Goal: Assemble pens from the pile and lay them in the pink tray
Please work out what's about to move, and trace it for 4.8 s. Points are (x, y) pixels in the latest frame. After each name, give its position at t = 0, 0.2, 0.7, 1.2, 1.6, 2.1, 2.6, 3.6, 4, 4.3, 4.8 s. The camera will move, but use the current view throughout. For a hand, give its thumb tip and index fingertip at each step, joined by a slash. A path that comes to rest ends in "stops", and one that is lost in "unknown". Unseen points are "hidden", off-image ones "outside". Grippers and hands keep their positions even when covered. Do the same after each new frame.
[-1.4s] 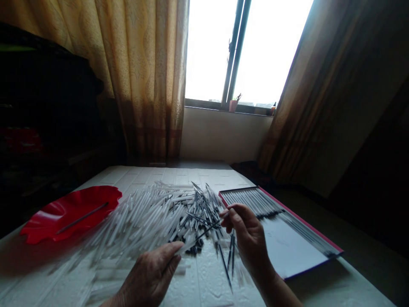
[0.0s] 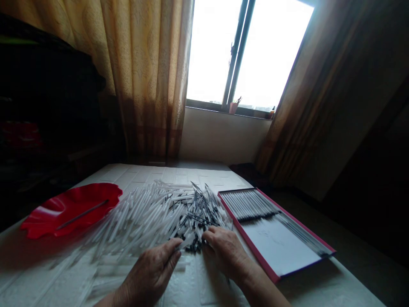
translucent pen barrel: (182, 245) (182, 245) (183, 248) (184, 248) (185, 248) (185, 249) (185, 249) stops
small black end plug: hidden (203, 236) (197, 236) (196, 238) (196, 240) (196, 242) (195, 243) (196, 244) stops
left hand: (179, 252)/(184, 247) (179, 253)/(185, 247) (179, 257)/(187, 250) (180, 256)/(187, 250) (180, 255)/(187, 249) (179, 257)/(187, 252) (180, 257)/(187, 254) (182, 260)/(183, 270) stops
right hand: (207, 244)/(205, 246) (207, 238)/(202, 240) (201, 240)/(196, 239) (200, 241)/(194, 241) (199, 241)/(194, 243) (200, 243)/(195, 245) (199, 244)/(194, 247) (197, 240)/(204, 259) (200, 244)/(195, 245) (200, 245)/(200, 252) (198, 241)/(199, 251)

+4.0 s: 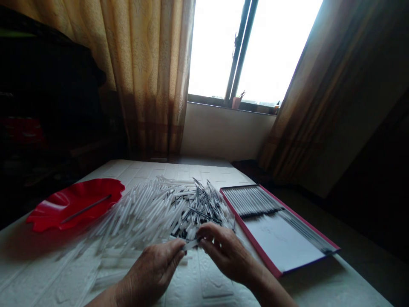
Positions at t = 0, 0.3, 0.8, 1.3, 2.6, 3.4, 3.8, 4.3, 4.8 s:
translucent pen barrel: (189, 246) (189, 246) (189, 247) (190, 248) (191, 238) (168, 243) (170, 237) (173, 239) (176, 246)
small black end plug: (199, 240) (199, 242) (200, 242) hidden hidden (168, 275) hidden hidden hidden
left hand: (183, 253)/(184, 262) (183, 254)/(184, 261) (183, 254)/(184, 262) (184, 255)/(185, 261) (177, 244)/(182, 239) (172, 222)/(175, 230) (177, 234)/(180, 242) (178, 239)/(183, 243) (180, 248)/(186, 248)
right hand: (202, 240)/(197, 240) (202, 240)/(202, 248) (200, 237)/(201, 246) (200, 239)/(207, 253) (208, 236)/(205, 237) (190, 258)/(185, 263) (188, 266)/(183, 258) (199, 243)/(198, 249) (201, 238)/(198, 242)

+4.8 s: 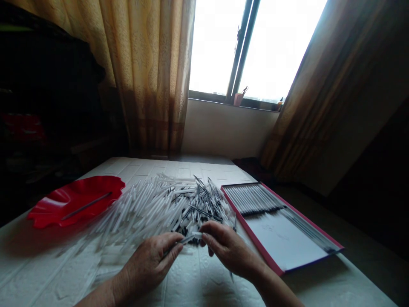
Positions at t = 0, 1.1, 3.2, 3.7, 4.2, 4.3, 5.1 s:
translucent pen barrel: (176, 244) (186, 249) (292, 220) (293, 220) (294, 220) (292, 219) hidden
clear pen cap: (195, 235) (195, 247) hidden hidden hidden hidden hidden
left hand: (180, 246)/(187, 245) (182, 254)/(183, 265) unknown
right hand: (202, 236)/(199, 240) (191, 248)/(200, 264) (287, 220)/(290, 221) (290, 220)/(292, 219) (290, 220)/(294, 220) (292, 220)/(294, 221) (269, 200)/(268, 200)

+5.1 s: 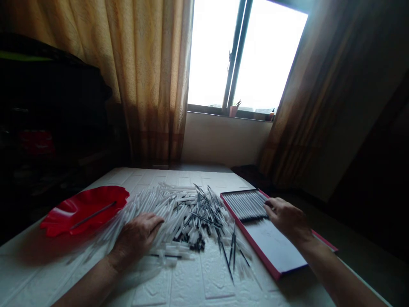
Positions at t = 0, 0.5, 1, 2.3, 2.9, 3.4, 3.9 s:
translucent pen barrel: hidden hidden hidden (172, 217) (168, 212) (167, 214) (179, 226)
black ink refill: hidden hidden hidden (208, 217) (206, 217) (203, 220) (190, 223)
left hand: (160, 223)/(164, 225) (171, 242)/(180, 229) (168, 237)/(177, 232) (171, 219)/(173, 220) (159, 207)/(158, 211) (158, 208)/(158, 213) (170, 217)/(171, 223)
right hand: (265, 205)/(264, 206) (214, 220)/(212, 224) (219, 222)/(217, 225) (222, 224)/(220, 227) (222, 219)/(220, 225) (220, 220)/(219, 227) (212, 228)/(207, 232)

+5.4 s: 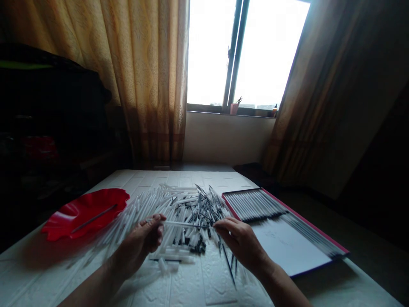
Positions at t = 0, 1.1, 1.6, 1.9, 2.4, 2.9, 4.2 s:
translucent pen barrel: (176, 223) (186, 252) (188, 256) stops
left hand: (164, 217)/(163, 219) (193, 259)/(194, 261) (193, 266)/(196, 266) (193, 264)/(196, 265) (194, 267)/(196, 268) (190, 263)/(192, 264) (189, 268)/(193, 268)
right hand: (217, 228)/(213, 231) (207, 246)/(203, 250) (208, 233)/(203, 234) (206, 237)/(201, 236) (208, 240)/(200, 240) (207, 241)/(203, 244) (207, 238)/(205, 252)

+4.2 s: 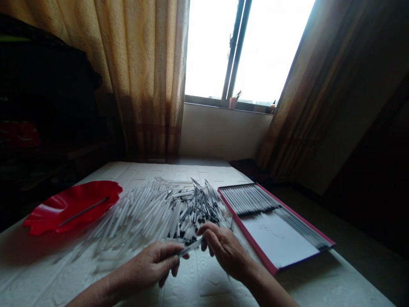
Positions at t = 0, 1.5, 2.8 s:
translucent pen barrel: (187, 250) (186, 255) (159, 234)
left hand: (184, 262)/(188, 261) (183, 267)/(191, 267) (170, 221)/(174, 228)
right hand: (203, 233)/(201, 246) (202, 242)/(208, 258) (193, 235)/(183, 235)

